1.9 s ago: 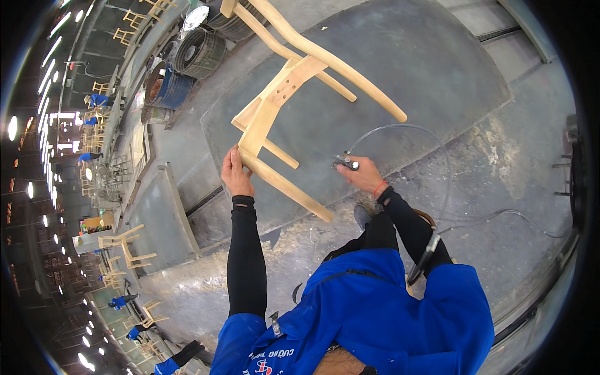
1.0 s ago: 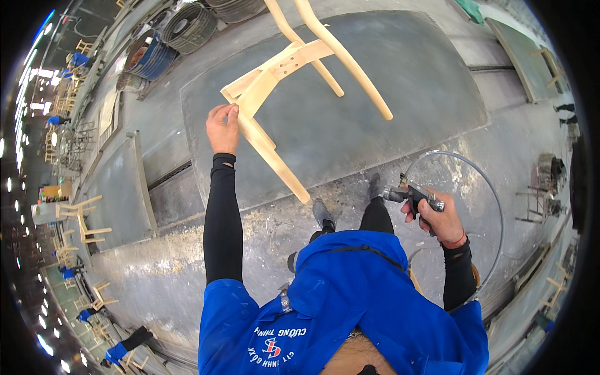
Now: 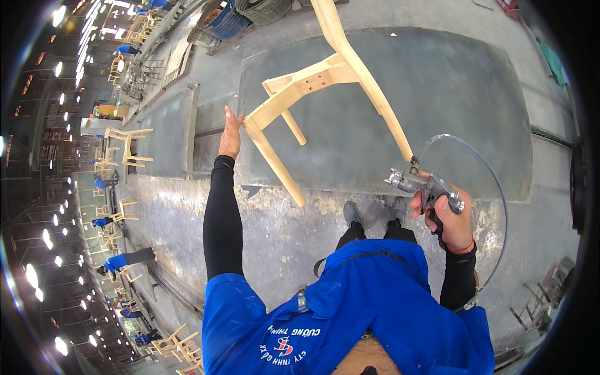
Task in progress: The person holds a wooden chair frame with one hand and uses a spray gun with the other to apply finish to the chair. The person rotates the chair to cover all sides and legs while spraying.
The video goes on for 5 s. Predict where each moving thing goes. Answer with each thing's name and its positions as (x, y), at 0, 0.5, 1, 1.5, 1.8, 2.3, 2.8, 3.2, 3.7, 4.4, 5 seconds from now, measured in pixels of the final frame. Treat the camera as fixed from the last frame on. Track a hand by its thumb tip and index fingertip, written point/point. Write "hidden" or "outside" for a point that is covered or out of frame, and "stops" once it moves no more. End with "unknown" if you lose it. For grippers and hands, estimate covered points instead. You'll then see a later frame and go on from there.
light wooden chair frame: (312, 80) (322, 74) (324, 77) (318, 82) (315, 86) (313, 87) (313, 87) (316, 87) (321, 89) (323, 76) (315, 79)
metal spray gun with hose: (427, 188) (444, 209) (469, 267) (455, 278) (416, 291) (339, 276) (317, 239) (337, 167) (393, 236) (436, 154) (442, 170)
left hand: (227, 113)/(226, 107) (256, 118)/(251, 111) (257, 123)/(255, 117) (261, 134)/(259, 128) (263, 138)/(262, 132) (271, 146)/(270, 139) (276, 148)/(275, 142) (280, 156)/(278, 148) (281, 155)/(278, 142) (240, 120)/(241, 111) (241, 126)/(241, 118)
right hand: (436, 196)/(420, 178) (439, 227)/(443, 197) (461, 271)/(469, 256) (432, 316)/(473, 256) (383, 302)/(436, 277) (328, 272)/(347, 259) (306, 246)/(325, 230) (321, 181)/(346, 153) (377, 238)/(403, 221) (431, 159)/(432, 146) (434, 163)/(435, 163)

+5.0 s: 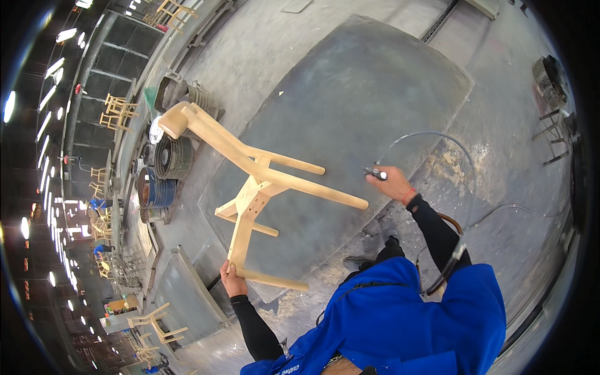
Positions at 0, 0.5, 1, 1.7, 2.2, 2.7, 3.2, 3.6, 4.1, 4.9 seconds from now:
light wooden chair frame: (253, 195) (255, 196) (260, 194) (270, 188) (310, 186) (312, 168) (313, 167) (315, 163) (269, 174) (255, 228)
metal spray gun with hose: (376, 173) (438, 193) (462, 192) (451, 230) (475, 255) (183, 92) hidden outside (445, 328) (440, 289)
left hand: (232, 266)/(227, 260) (236, 265)/(232, 261) (242, 265)/(237, 260) (266, 257)/(256, 245) (320, 251)/(311, 232) (333, 230)/(320, 212) (333, 228)/(321, 209) (334, 225)/(323, 206) (254, 220)/(238, 211) (278, 257)/(266, 250)
right hand: (366, 176)/(369, 174) (433, 197)/(434, 205) (492, 211)/(454, 173) (462, 257)/(453, 210) (469, 276)/(475, 235) (178, 147)/(249, 130) unknown

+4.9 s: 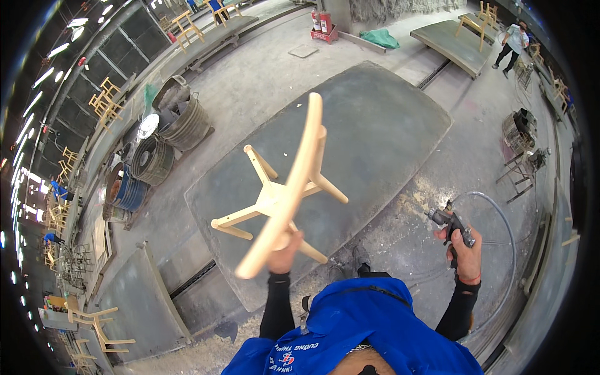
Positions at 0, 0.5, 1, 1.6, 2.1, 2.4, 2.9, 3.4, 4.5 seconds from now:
light wooden chair frame: (277, 200) (251, 198) (251, 193) (258, 188) (242, 189) (222, 203) (231, 204) (235, 201) (252, 182)
metal spray gun with hose: (451, 223) (427, 207) (434, 234) (440, 243) (438, 251) (440, 242) (426, 225) (434, 237) (378, 255)
left hand: (295, 231)/(283, 224) (169, 193)/(164, 194) (166, 178)/(133, 190) (165, 158)/(138, 141) (141, 166)/(117, 157) (122, 196)/(101, 191) (129, 196)/(105, 190) (133, 192)/(109, 185) (154, 152)/(138, 144)
right hand: (454, 228)/(448, 214) (439, 222)/(423, 191) (445, 248)/(431, 219) (441, 248)/(434, 244) (444, 253)/(435, 250) (453, 247)/(435, 236) (449, 234)/(420, 216) (444, 241)/(429, 231) (383, 264)/(374, 251)

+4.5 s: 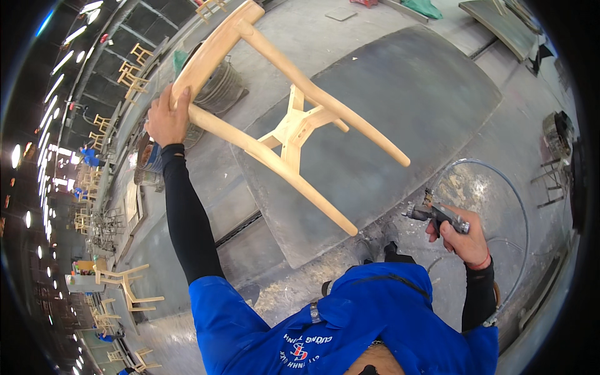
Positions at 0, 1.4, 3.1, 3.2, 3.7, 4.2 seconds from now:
light wooden chair frame: (296, 127) (303, 122) (293, 134) (290, 133) (286, 136) (292, 131)
metal spray gun with hose: (437, 216) (457, 220) (347, 278) (327, 255) (318, 241) (324, 268)
left hand: (187, 92)/(169, 86) (143, 76)/(148, 65) (191, 67)/(190, 57) (192, 68)/(191, 56) (195, 70)/(191, 57) (191, 66)/(191, 54)
right hand: (443, 226)/(430, 212) (479, 260)/(454, 199) (346, 290)/(355, 272) (319, 262)/(326, 243) (311, 246)/(317, 231) (317, 279)/(323, 256)

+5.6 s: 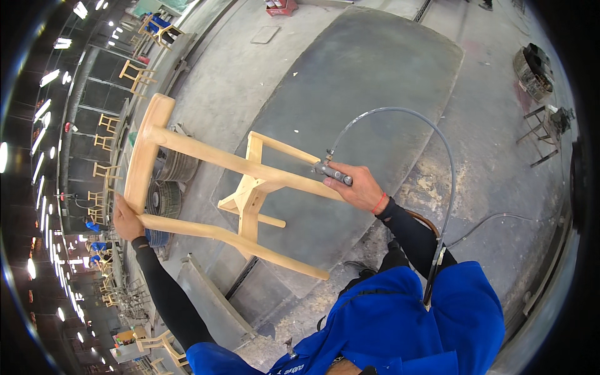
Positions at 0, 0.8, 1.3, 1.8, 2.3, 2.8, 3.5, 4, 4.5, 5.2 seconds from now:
light wooden chair frame: (250, 192) (249, 191) (248, 194) (246, 199) (238, 209) (241, 209) (247, 201) (242, 209) (241, 210) (271, 227)
metal spray gun with hose: (332, 172) (395, 182) (428, 220) (423, 225) (355, 273) (368, 267) (395, 271) (423, 268) (364, 318) (422, 279)
left hand: (117, 195)/(124, 198) (124, 197)/(123, 196) (113, 208)/(113, 199) (108, 211)/(116, 198) (103, 210)/(108, 194) (101, 212)/(101, 198) (109, 202)/(119, 189) (145, 189)/(130, 187) (250, 209)/(235, 207) (292, 231)/(288, 228)
right hand: (330, 182)/(330, 166) (395, 202)/(390, 171) (434, 253)/(428, 202) (426, 264)/(424, 201) (366, 304)/(359, 252) (372, 287)/(364, 250) (395, 287)/(390, 258) (421, 288)/(425, 250) (368, 354)/(376, 288) (417, 289)/(418, 271)

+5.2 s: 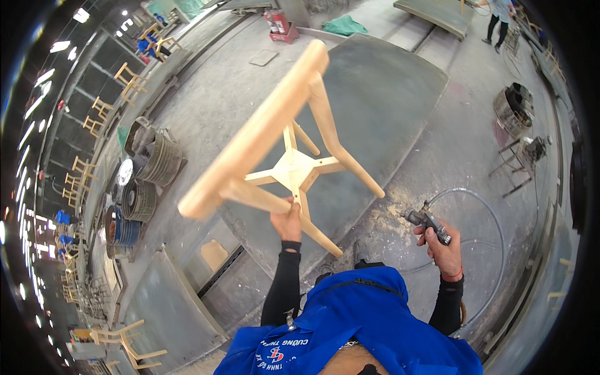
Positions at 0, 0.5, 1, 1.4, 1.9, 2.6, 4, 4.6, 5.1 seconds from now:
light wooden chair frame: (294, 170) (286, 160) (275, 146) (275, 146) (275, 146) (275, 146) (275, 146) (275, 146) (286, 149)
metal spray gun with hose: (427, 224) (411, 238) (375, 223) (365, 197) (369, 194) (430, 174) (455, 110) (456, 134) (449, 128)
left hand: (294, 204)/(290, 202) (271, 193)/(263, 187) (282, 287)/(283, 281) (272, 273)/(271, 271) (85, 311)/(82, 316) (210, 351)/(279, 326) (520, 76)/(515, 65) (328, 66)/(319, 65) (303, 112)/(305, 130)
right hand: (426, 230)/(421, 221) (408, 244)/(406, 232) (383, 237)/(371, 214) (366, 203)/(359, 202) (365, 195)/(361, 199) (434, 176)/(420, 174) (464, 111)/(447, 109) (456, 135)/(446, 132) (451, 131)/(441, 128)

